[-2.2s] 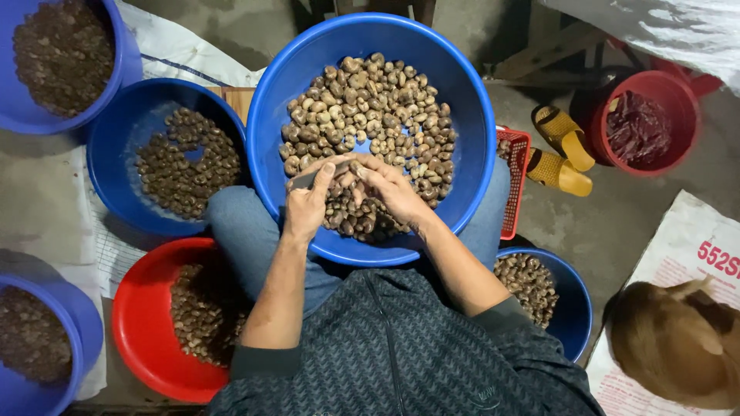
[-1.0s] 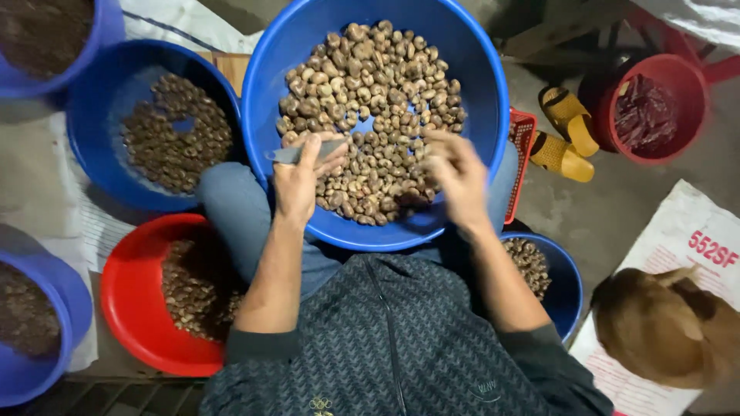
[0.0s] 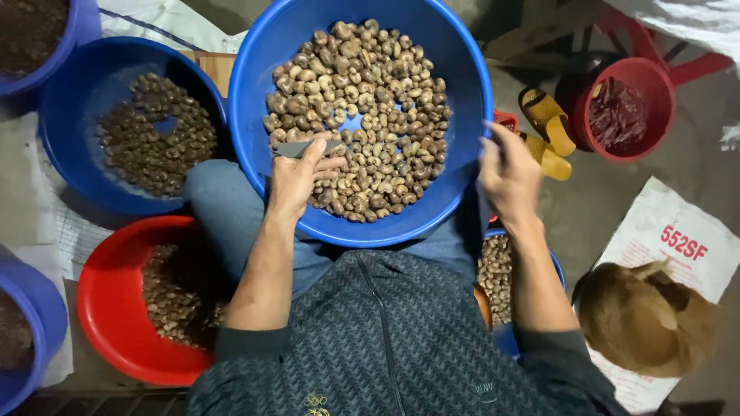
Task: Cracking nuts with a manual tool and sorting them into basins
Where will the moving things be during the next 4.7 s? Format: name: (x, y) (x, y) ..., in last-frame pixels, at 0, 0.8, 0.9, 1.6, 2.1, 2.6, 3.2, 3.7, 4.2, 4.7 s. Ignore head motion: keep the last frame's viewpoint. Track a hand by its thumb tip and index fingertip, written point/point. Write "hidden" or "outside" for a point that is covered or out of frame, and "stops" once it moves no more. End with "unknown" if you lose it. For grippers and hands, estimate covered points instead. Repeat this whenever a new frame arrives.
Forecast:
small brown nut: hidden (360, 123) (342, 126) (342, 132) (340, 138) (344, 132) (348, 140) (345, 141) hidden hidden
right hand: (489, 143)/(487, 125) (359, 121)/(362, 115) (351, 133)/(346, 126) (348, 138)/(341, 132) (349, 141)/(341, 136) (351, 135)/(338, 122) (350, 142)/(338, 124) (351, 146)/(342, 124) (524, 193)/(529, 184) (519, 237)/(531, 238)

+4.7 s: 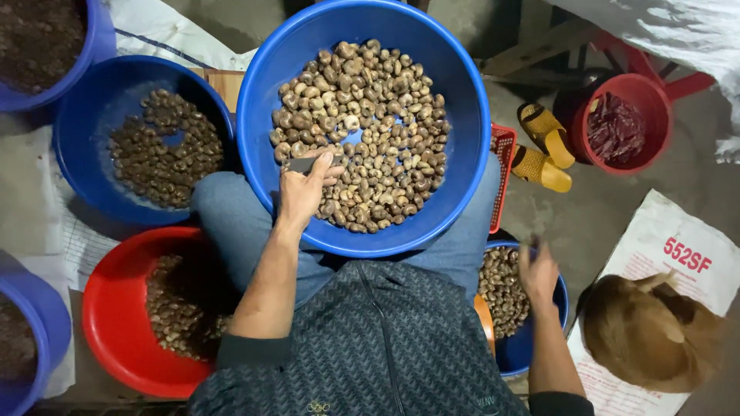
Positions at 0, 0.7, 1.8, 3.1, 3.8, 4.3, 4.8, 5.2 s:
right hand: (520, 246)/(532, 248) (391, 120)/(395, 103) (341, 154)/(337, 141) (524, 232)/(534, 235) (570, 159)/(570, 153) unknown

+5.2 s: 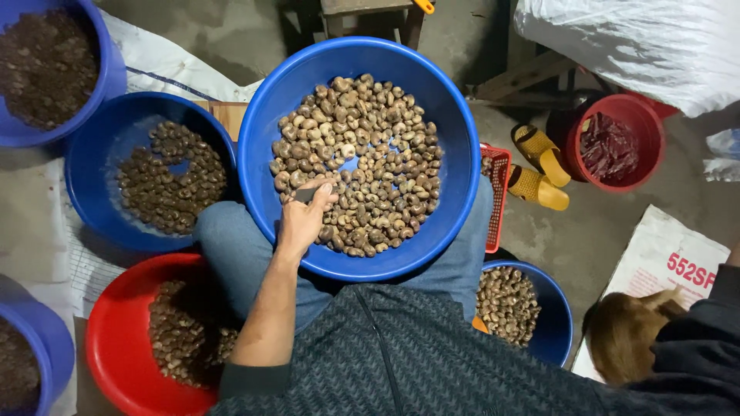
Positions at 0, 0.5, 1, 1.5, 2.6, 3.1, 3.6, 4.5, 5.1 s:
left hand: (330, 187)/(335, 180) (329, 187)/(335, 182) (329, 188)/(334, 182) (317, 174)/(322, 167) (329, 180)/(332, 174) (328, 181)/(332, 174) (330, 181)/(335, 177) stops
right hand: (730, 106)/(697, 99) (725, 118)/(684, 109) unknown

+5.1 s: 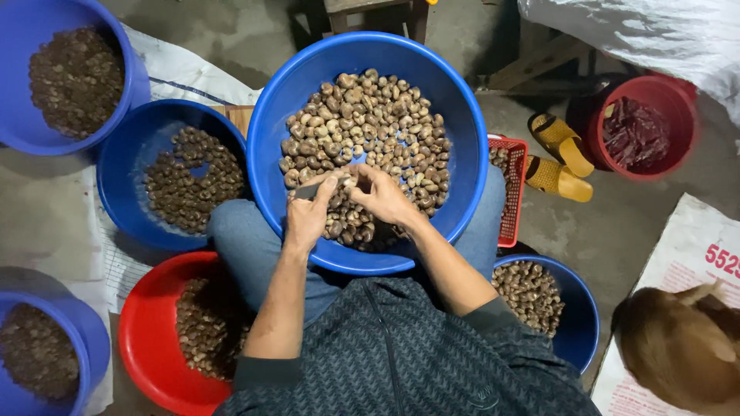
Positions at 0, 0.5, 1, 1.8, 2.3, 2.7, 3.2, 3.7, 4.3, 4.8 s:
small grey knife: (312, 190) (308, 190) (312, 190) (311, 191) (310, 189) (309, 190) (309, 190) (301, 188) (303, 188) (290, 188)
left hand: (338, 179)/(343, 178) (335, 178)/(341, 178) (333, 179)/(341, 178) (333, 179)/(341, 176) (331, 179)/(339, 176) (334, 176)/(344, 172) (332, 178)/(341, 175) (318, 174)/(327, 170) (322, 176)/(329, 171) (304, 170)/(312, 163)
right hand: (353, 194)/(344, 173) (353, 194)/(345, 174) (353, 194)/(344, 175) (353, 194)/(342, 176) (352, 189)/(343, 174) (345, 180)/(333, 173) (353, 176)/(338, 167) (453, 174)/(446, 162) (524, 271)/(542, 268) (380, 151)/(373, 132)

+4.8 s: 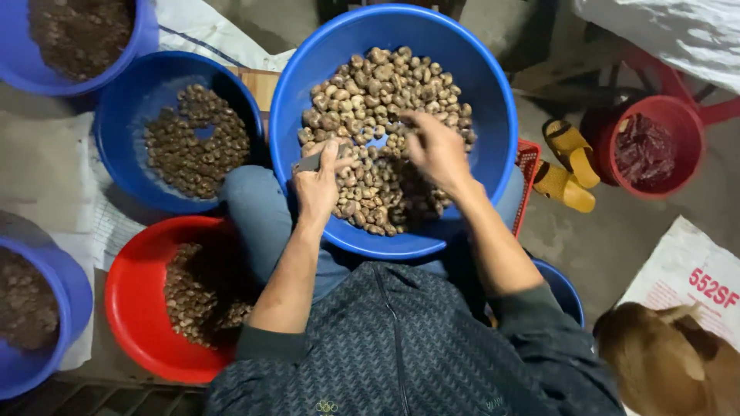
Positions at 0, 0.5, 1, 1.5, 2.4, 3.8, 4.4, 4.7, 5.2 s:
small grey knife: (314, 161) (313, 155) (335, 155) stops
left hand: (332, 144)/(340, 138) (326, 143)/(330, 133) (349, 146)/(354, 138) (355, 148)/(363, 139) (349, 144)/(355, 139) (347, 147)/(357, 140) stops
right hand: (410, 135)/(407, 115) (359, 140)/(361, 132) (367, 148)/(361, 140) (370, 147)/(364, 137) (370, 150)/(362, 138) (372, 150)/(366, 136) stops

